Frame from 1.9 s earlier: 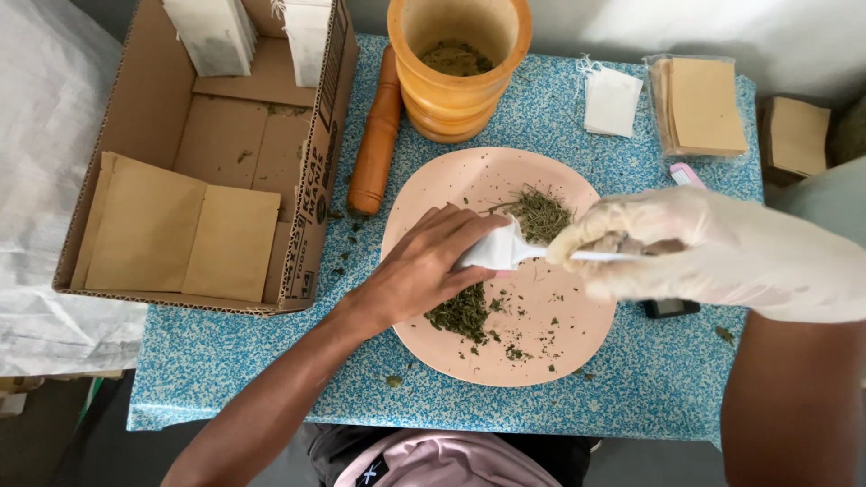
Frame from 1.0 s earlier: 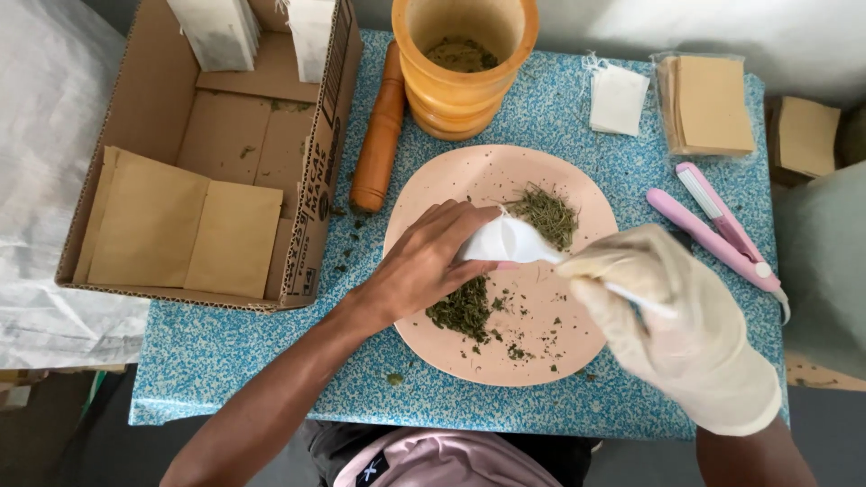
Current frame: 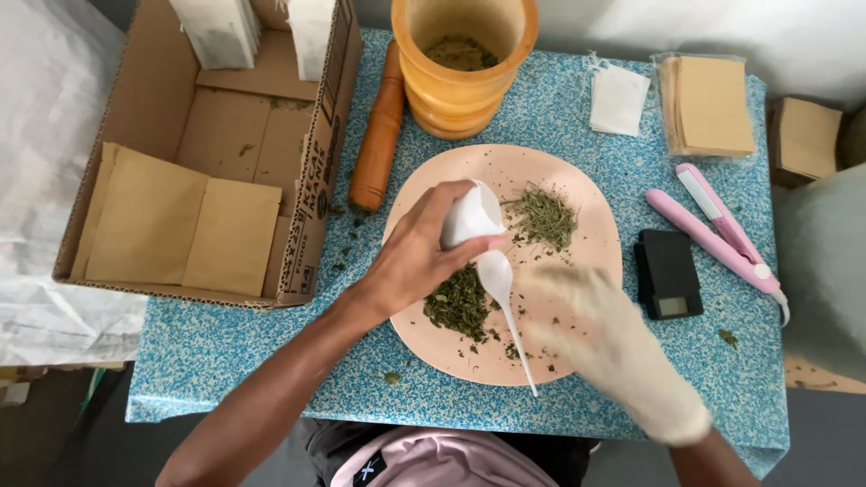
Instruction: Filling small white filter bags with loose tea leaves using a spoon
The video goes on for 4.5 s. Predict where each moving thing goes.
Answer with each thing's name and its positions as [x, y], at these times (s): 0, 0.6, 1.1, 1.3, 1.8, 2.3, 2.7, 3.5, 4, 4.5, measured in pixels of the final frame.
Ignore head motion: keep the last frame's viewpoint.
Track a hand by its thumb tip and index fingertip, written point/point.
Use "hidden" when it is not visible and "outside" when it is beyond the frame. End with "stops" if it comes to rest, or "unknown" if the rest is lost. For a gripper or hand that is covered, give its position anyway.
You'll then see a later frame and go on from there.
white filter bag: [472, 218] [499, 225] [507, 224] [508, 221] [508, 219] [505, 221] [508, 217] [516, 223] stops
left hand: [494, 243]/[474, 187] [491, 232]/[493, 229] [484, 223]/[488, 225] [485, 227]/[490, 229] [486, 230]/[480, 233] [481, 228]/[475, 233] [488, 234]/[477, 239] stops
right hand: [532, 340]/[515, 278] [512, 223]/[526, 212] [503, 244]/[510, 217] [494, 245]/[507, 217] [495, 246]/[500, 219] [499, 247]/[502, 222] [499, 241]/[508, 220] [507, 237]/[519, 215] [506, 235]/[516, 216] [517, 228]/[528, 205]

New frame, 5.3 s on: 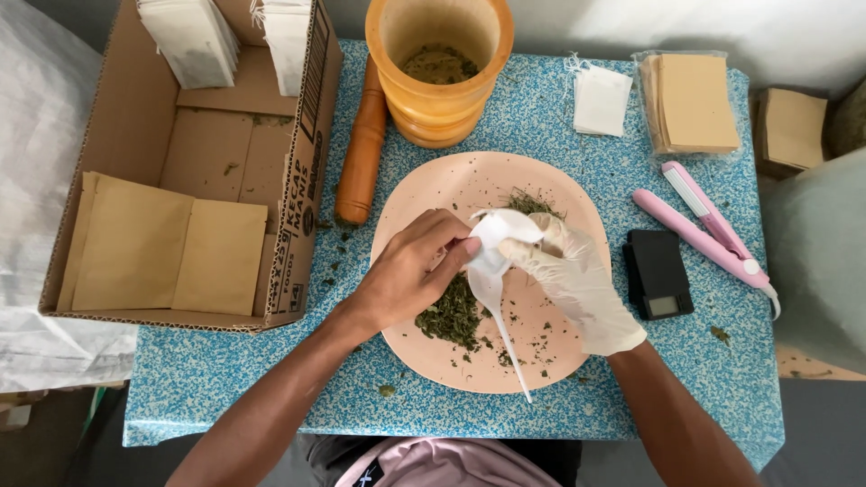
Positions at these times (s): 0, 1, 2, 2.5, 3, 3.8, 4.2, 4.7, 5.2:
white filter bag: [501, 238] [504, 216] [498, 225] [492, 223] [496, 232] [504, 260] [501, 256] [564, 279] [503, 239]
left hand: [472, 243]/[471, 251] [479, 250]/[477, 249] [480, 254]/[476, 251] [474, 250]/[469, 252] [481, 250]/[482, 247] [471, 235]/[456, 218] [471, 237]/[476, 230] [501, 282]/[512, 249] [477, 257]/[483, 247]
right hand: [505, 243]/[521, 219] [490, 233]/[494, 222] [487, 252]/[498, 224] [487, 251]/[498, 228] [490, 240]/[501, 225] [502, 249]/[513, 230] [507, 248]/[513, 232] [557, 258]/[579, 251] [695, 291]/[696, 263]

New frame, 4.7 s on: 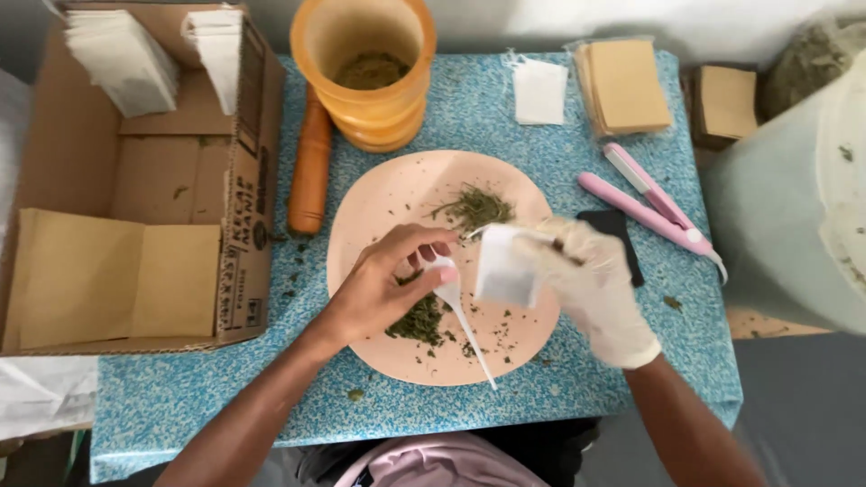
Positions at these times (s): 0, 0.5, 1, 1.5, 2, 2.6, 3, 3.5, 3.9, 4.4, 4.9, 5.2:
white filter bag: [509, 265] [448, 233] [448, 234] [454, 243] [453, 251] [455, 254] [467, 251] [450, 251] stops
left hand: [449, 275]/[457, 242] [425, 253]/[430, 243] [427, 250]/[430, 244] [428, 252]/[435, 246] [435, 253]/[431, 251] [425, 245]/[435, 242] [428, 250]/[444, 244] [406, 237]/[415, 196] [429, 254]/[441, 241] [421, 246]/[433, 237] stops
right hand: [499, 246]/[520, 237] [639, 264]/[636, 238] [634, 273]/[640, 250] [507, 246]/[521, 207] [446, 251]/[449, 229] [465, 246]/[454, 229] [481, 230]/[475, 209] [454, 241]/[458, 216] [449, 234]/[455, 209] [446, 234]/[454, 190] [435, 233]/[447, 211] [453, 222]/[456, 205]

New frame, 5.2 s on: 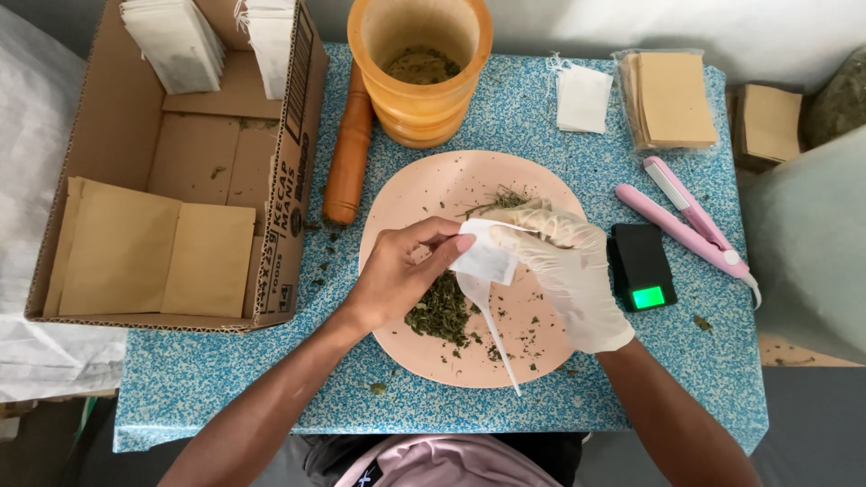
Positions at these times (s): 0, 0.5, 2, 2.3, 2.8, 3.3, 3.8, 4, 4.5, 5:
white filter bag: [487, 250] [478, 255] [607, 250] [657, 250] [647, 247] [647, 247] [647, 247] [671, 242] [551, 252] [505, 267]
left hand: [464, 241]/[478, 236] [459, 234]/[471, 246] [473, 256]/[479, 249] [474, 253]/[478, 250] [473, 251]/[475, 251] [473, 250]/[475, 251] [472, 251]/[474, 251] [474, 255]/[477, 254] [504, 266]/[507, 194] [481, 260]/[489, 256]
right hand: [495, 224]/[497, 207] [489, 238]/[494, 217] [612, 234]/[619, 210] [666, 231]/[672, 220] [681, 250]/[706, 245] [679, 239]/[711, 243] [678, 236]/[713, 238] [706, 238]/[749, 219] [580, 256]/[589, 237] [512, 274]/[535, 249]

